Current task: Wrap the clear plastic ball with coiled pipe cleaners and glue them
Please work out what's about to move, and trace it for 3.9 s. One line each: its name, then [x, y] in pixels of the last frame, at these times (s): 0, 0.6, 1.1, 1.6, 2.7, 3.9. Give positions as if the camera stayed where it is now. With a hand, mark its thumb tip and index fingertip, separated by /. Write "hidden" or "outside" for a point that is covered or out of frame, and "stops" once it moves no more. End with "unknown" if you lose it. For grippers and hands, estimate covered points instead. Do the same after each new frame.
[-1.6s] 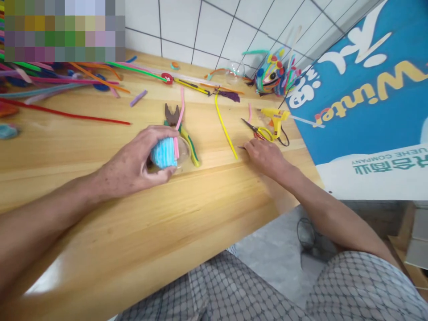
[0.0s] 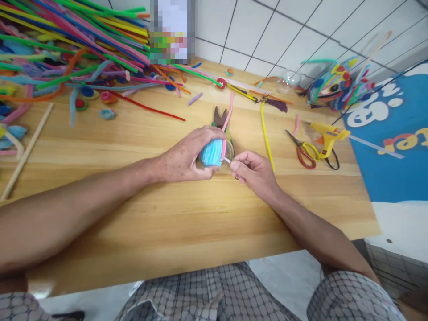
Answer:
left hand: [217, 169]/[231, 143] [216, 168]/[229, 141] [215, 168]/[229, 141] [217, 169]/[228, 140] [230, 159]/[225, 143] [227, 156]/[225, 142]

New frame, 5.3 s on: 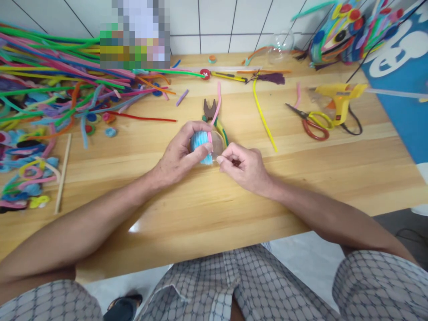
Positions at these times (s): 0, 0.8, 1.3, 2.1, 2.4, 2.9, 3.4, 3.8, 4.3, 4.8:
clear plastic ball wrapped with blue pipe cleaner: [207, 146] [207, 144] [207, 146] [207, 145] [207, 148] [209, 145] [195, 126] [194, 128] [189, 125] [194, 131]
pink pipe cleaner: [213, 123] [217, 121] [213, 119] [215, 120] [215, 122] [218, 121] [196, 116] [198, 118] [194, 115] [201, 127]
small silver scissors: [217, 160] [219, 159] [219, 160] [218, 161] [217, 161] [220, 164] [265, 146] [270, 146] [279, 145] [289, 145]
left hand: [213, 147]/[211, 133] [216, 165]/[212, 126] [216, 165]/[212, 130] [216, 168]/[211, 125] [216, 171]/[214, 129] [218, 165]/[211, 125] [214, 155]/[198, 103] [214, 154]/[196, 102] [210, 148]/[194, 98] [212, 157]/[191, 94]
right hand: [217, 158]/[225, 166] [220, 159]/[227, 166] [220, 160]/[227, 167] [219, 160]/[226, 167] [218, 161]/[225, 168] [220, 161]/[229, 169] [263, 141]/[273, 147] [192, 128]/[186, 113] [197, 129]/[188, 104] [204, 140]/[186, 109]

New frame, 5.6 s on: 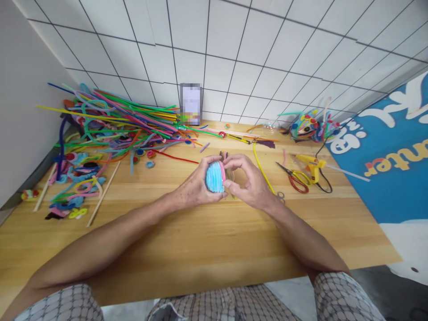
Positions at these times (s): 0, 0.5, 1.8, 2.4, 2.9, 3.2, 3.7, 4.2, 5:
clear plastic ball wrapped with blue pipe cleaner: [219, 177] [218, 176] [214, 169] [203, 157] [205, 161] [207, 163] [208, 165] [211, 169] [212, 173]
pink pipe cleaner: [223, 172] [222, 172] [214, 162] [228, 180] [240, 180] [242, 179] [238, 179] [234, 171] [229, 164]
left hand: [226, 194]/[221, 158] [226, 193]/[219, 164] [222, 176]/[218, 158] [203, 142]/[207, 147] [205, 146]/[208, 152] [206, 148]/[209, 153] [209, 152]/[212, 153] [214, 155]/[216, 161] [220, 160]/[220, 171]
right hand: [223, 182]/[224, 170] [223, 181]/[224, 173] [231, 167]/[228, 157] [222, 176]/[215, 168] [221, 176]/[218, 174] [223, 174]/[219, 172] [222, 177]/[216, 176] [220, 176]/[217, 177] [220, 175]/[222, 176]

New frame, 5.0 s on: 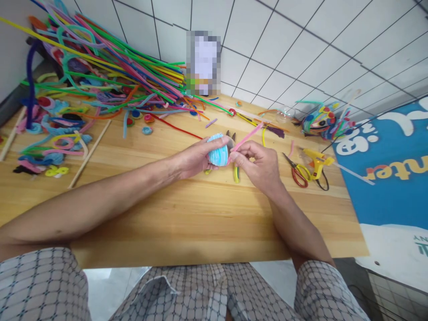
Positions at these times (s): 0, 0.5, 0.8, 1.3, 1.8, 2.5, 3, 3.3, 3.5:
clear plastic ball wrapped with blue pipe cleaner: [220, 151] [221, 152] [221, 150] [222, 146] [224, 151] [222, 152] [214, 135] [216, 134] [222, 137]
pink pipe cleaner: [242, 143] [237, 142] [244, 143] [240, 147] [233, 145] [230, 147] [216, 136] [213, 129] [216, 126]
left hand: [233, 136]/[229, 150] [233, 139]/[228, 153] [231, 137]/[228, 150] [237, 165]/[225, 137] [234, 172]/[229, 143] [232, 163]/[228, 146] [214, 113]/[225, 129] [219, 117]/[225, 126] [227, 126]/[226, 127]
right hand: [229, 154]/[231, 156] [228, 153]/[234, 156] [229, 153]/[236, 155] [231, 156]/[234, 158] [228, 157]/[236, 155] [230, 149]/[233, 139] [231, 150]/[231, 147] [227, 152]/[225, 150] [240, 142]/[238, 140]

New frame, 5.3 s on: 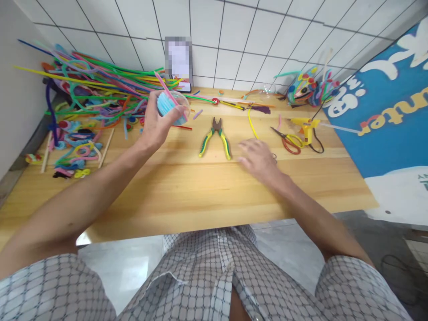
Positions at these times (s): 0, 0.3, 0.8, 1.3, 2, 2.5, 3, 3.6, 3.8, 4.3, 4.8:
clear plastic ball wrapped with blue pipe cleaner: [173, 107] [189, 125] [221, 142] [217, 147] [217, 148] [217, 148] [212, 140] [219, 122] [220, 124] [221, 127] [215, 136]
pink pipe cleaner: [169, 93] [189, 117] [225, 139] [224, 147] [223, 144] [223, 142] [214, 136] [221, 119] [221, 120] [217, 117] [215, 133]
left hand: [183, 105]/[172, 95] [202, 129]/[188, 114] [230, 154]/[223, 132] [221, 156]/[220, 136] [221, 157]/[219, 137] [221, 157]/[220, 138] [220, 145]/[214, 131] [213, 106]/[221, 119] [214, 109]/[223, 122] [221, 115]/[218, 116] [220, 143]/[213, 124]
right hand: [237, 157]/[236, 147] [222, 150]/[219, 142] [221, 148]/[223, 141] [231, 140]/[229, 135] [221, 149]/[220, 142] [220, 143]/[222, 144] [223, 136]/[221, 132] [227, 137]/[232, 126] [227, 138]/[231, 129] [225, 142]/[225, 128] [222, 149]/[222, 137]

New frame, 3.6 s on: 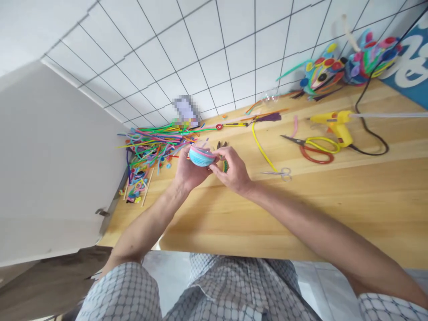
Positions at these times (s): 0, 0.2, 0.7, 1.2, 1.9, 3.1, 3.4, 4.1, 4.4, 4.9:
clear plastic ball wrapped with blue pipe cleaner: [202, 154] [202, 156] [207, 157] [211, 162] [214, 168] stops
pink pipe cleaner: [203, 152] [202, 153] [202, 149] [210, 160] [215, 165] [216, 171] stops
left hand: [194, 143]/[207, 149] [194, 146]/[207, 152] [203, 148]/[207, 146] [215, 168]/[210, 152] [218, 176]/[215, 157] [216, 174]/[215, 160] stops
right hand: [213, 164]/[211, 155] [212, 165]/[211, 158] [215, 168]/[208, 158] [215, 175]/[209, 165] [215, 170]/[212, 162] [215, 171]/[215, 170] [214, 172]/[211, 169] [218, 171]/[215, 174] stops

